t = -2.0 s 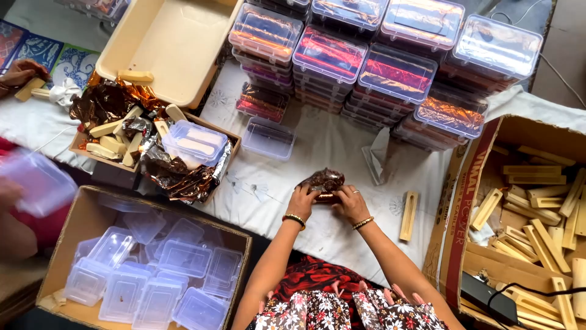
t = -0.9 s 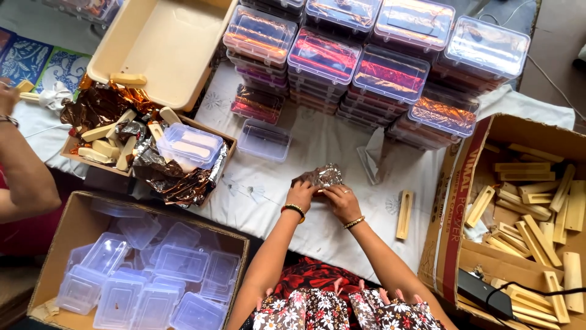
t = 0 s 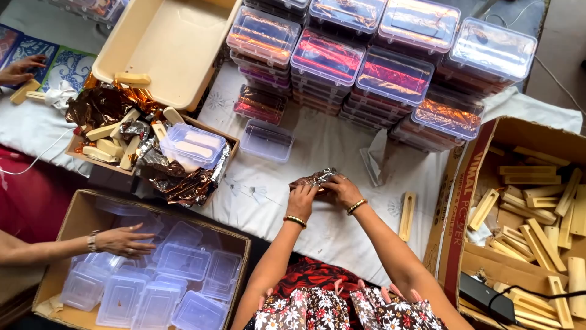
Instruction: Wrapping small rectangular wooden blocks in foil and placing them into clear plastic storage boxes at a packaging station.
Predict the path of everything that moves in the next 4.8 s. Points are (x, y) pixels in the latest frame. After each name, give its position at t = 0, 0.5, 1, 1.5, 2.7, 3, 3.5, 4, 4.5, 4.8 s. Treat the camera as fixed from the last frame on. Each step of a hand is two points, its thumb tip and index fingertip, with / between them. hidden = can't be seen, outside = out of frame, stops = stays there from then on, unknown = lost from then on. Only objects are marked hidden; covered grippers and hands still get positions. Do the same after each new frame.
copper foil-wrapped block: (317, 182) (323, 184) (325, 186) (324, 189) (328, 193) (335, 202) (309, 182) stops
clear plastic box: (266, 140) (266, 140) (266, 140) (266, 140) (266, 140) (277, 142) (306, 172) (304, 182) stops
left hand: (310, 196)/(316, 187) (313, 183)/(316, 172) (315, 193)/(316, 185) (312, 193)/(316, 184) (270, 152)/(260, 143) (271, 149)/(264, 128) (298, 158)/(295, 156) (298, 166)/(295, 164) stops
right hand: (328, 192)/(322, 184) (329, 194)/(325, 184) (329, 191)/(329, 171) (330, 192)/(332, 183) (334, 203)/(338, 191) (342, 212)/(344, 200) (327, 194)/(324, 184) (307, 190)/(301, 184) stops

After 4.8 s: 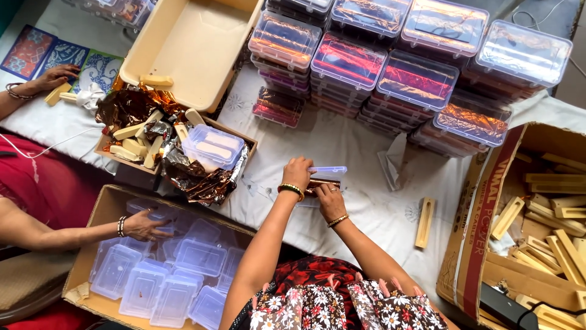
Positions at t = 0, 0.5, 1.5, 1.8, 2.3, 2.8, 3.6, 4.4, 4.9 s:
copper foil-wrapped block: (322, 185) (316, 184) (320, 184) (314, 176) (294, 151) (301, 148) stops
clear plastic box: (320, 184) (321, 184) (320, 185) (314, 177) (294, 151) (301, 148) stops
white wiping cloth: (392, 162) (392, 162) (392, 162) (392, 162) (392, 162) (401, 153) (411, 170) stops
left hand: (315, 168)/(311, 167) (314, 169)/(312, 168) (295, 210)/(304, 192) (299, 193)/(295, 180) (290, 170)/(272, 152) (329, 213)/(321, 187) (339, 223)/(332, 197) (211, 205)/(202, 202) (297, 179)/(293, 181)
right hand: (321, 194)/(314, 187) (319, 191)/(318, 188) (353, 199)/(357, 193) (331, 191)/(339, 183) (309, 190)/(316, 160) (379, 176)/(387, 161) (407, 209)/(402, 203) (361, 210)/(356, 203) (539, 182)/(539, 178)

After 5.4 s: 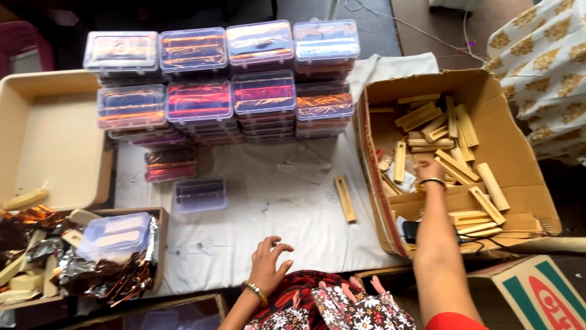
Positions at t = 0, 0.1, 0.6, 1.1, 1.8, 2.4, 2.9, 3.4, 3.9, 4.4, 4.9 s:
grooved wooden block: (345, 199) (345, 199) (345, 199) (345, 199) (345, 199) (351, 182) (284, 217) (281, 201) stops
grooved wooden block: hidden hidden (378, 162) (379, 159) (388, 148) (347, 183) (271, 215) (274, 206) (274, 206) (274, 206) (273, 195)
left hand: (291, 262)/(291, 250) (289, 263)/(288, 251) (292, 258)/(289, 247) (299, 261)/(297, 251) (296, 265)/(294, 254) (300, 252)/(299, 242) (280, 224)/(278, 215) (270, 223)/(259, 218) (274, 244)/(266, 236) (281, 246)/(277, 239) (280, 224)/(284, 204)
right hand: (414, 166)/(418, 162) (401, 167)/(409, 159) (377, 174)/(388, 168) (371, 171)/(378, 169) (384, 161)/(392, 153) (343, 199)/(355, 183) (285, 237)/(279, 211) (291, 219)/(286, 189) (398, 156)/(399, 151) (383, 154)/(385, 154) (375, 145)/(384, 125)

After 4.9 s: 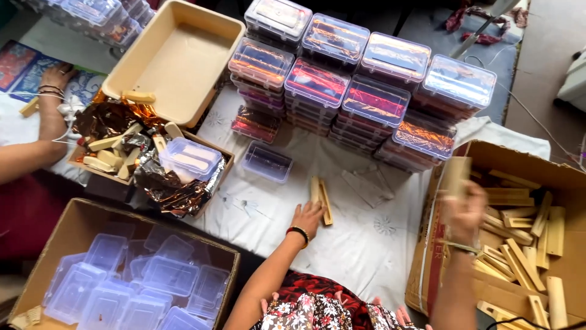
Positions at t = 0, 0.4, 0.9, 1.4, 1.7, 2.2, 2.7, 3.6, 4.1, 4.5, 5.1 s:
white wiping cloth: (369, 185) (369, 185) (369, 185) (369, 185) (369, 185) (369, 185) (369, 185) (364, 186) (319, 198) (297, 202) (294, 216)
grooved wooden block: (326, 202) (326, 202) (326, 202) (326, 202) (326, 202) (326, 202) (326, 202) (326, 202) (306, 196) (307, 200) (309, 205)
grooved wooden block: (315, 194) (292, 197) (291, 199) (296, 196) (296, 192) (296, 192) (295, 190) (286, 187) (282, 191) stops
grooved wooden block: (456, 179) (323, 196) (306, 190) (302, 187) (298, 183) (301, 187) (308, 185) (322, 187) stops
left hand: (312, 222)/(325, 206) (289, 226)/(293, 209) (292, 228)/(295, 208) (297, 220)/(294, 197) (290, 203)/(286, 182) (284, 196)/(280, 179) (307, 222)/(295, 191) (292, 215)/(292, 197) (306, 216)/(304, 200) (294, 228)/(293, 214) (299, 244)/(300, 230)
right hand: (448, 195)/(467, 182) (332, 212)/(337, 205) (320, 201)/(324, 198) (305, 204)/(312, 194) (305, 212)/(307, 197) (313, 212)/(320, 196) (319, 208)/(327, 191) (362, 195)/(362, 186) (331, 209)/(324, 193) (307, 205)/(296, 193) (306, 223)/(293, 208)

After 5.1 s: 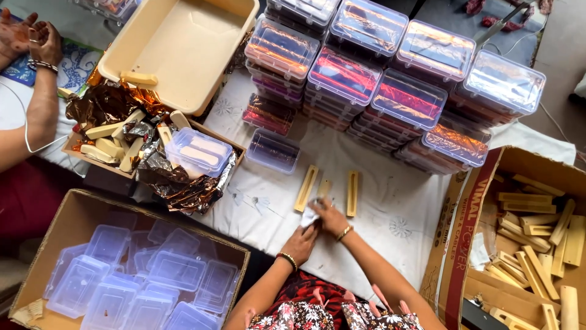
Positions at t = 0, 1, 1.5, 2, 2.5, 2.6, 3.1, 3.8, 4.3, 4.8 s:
white wiping cloth: (311, 214) (355, 203) (323, 201) (319, 203) (346, 186) (345, 194) (324, 189) (339, 182) (304, 205) (347, 158)
grooved wooden block: (321, 198) (339, 211) (332, 213) (314, 224) (323, 219) (325, 221) (323, 214) (353, 235) stops
grooved wooden block: (306, 188) (306, 188) (306, 188) (306, 188) (306, 188) (306, 188) (306, 188) (306, 188) (316, 189) (329, 188)
left hand: (315, 241)/(316, 228) (327, 196)/(331, 193) (319, 216)/(317, 207) (309, 225)/(303, 211) (310, 221)/(325, 204) (310, 220)/(323, 199) (321, 201)/(322, 191) (323, 208)/(317, 193) (310, 202)/(311, 201) (320, 203)/(323, 194)
right hand: (320, 219)/(307, 203) (361, 213)/(362, 200) (330, 211)/(326, 195) (320, 214)/(312, 201) (347, 196)/(351, 189) (345, 202)/(351, 195) (326, 199)/(328, 193) (337, 195)/(339, 187) (317, 209)/(308, 201) (346, 162)/(342, 159)

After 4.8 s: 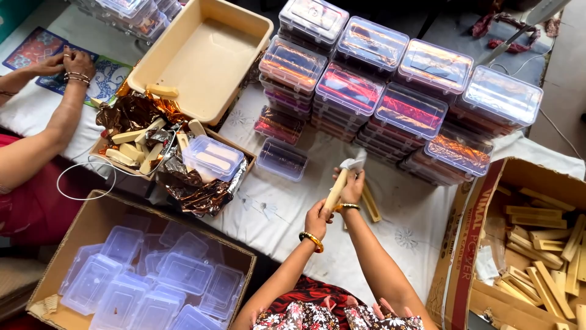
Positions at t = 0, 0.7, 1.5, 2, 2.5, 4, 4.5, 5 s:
white wiping cloth: (353, 162) (321, 180) (313, 203) (319, 180) (320, 178) (304, 221) (312, 236) (312, 236)
grooved wooden block: (345, 218) (345, 218) (345, 218) (345, 218) (345, 218) (345, 218) (344, 196) (313, 198)
grooved wooden block: (336, 191) (308, 181) (292, 186) (312, 183) (303, 176) (274, 177) (307, 196) (307, 193)
left hand: (328, 208)/(331, 199) (307, 190)/(309, 179) (284, 183)/(289, 176) (304, 185)/(319, 173) (299, 175)/(309, 163) (264, 167)/(266, 157) (297, 182)/(306, 178) (308, 192)/(306, 190)
right hand: (353, 168)/(350, 165) (313, 190)/(317, 182) (316, 210)/(317, 209) (316, 185)/(314, 170) (316, 189)/(314, 179) (309, 225)/(309, 208) (344, 205)/(352, 187) (314, 210)/(315, 189)

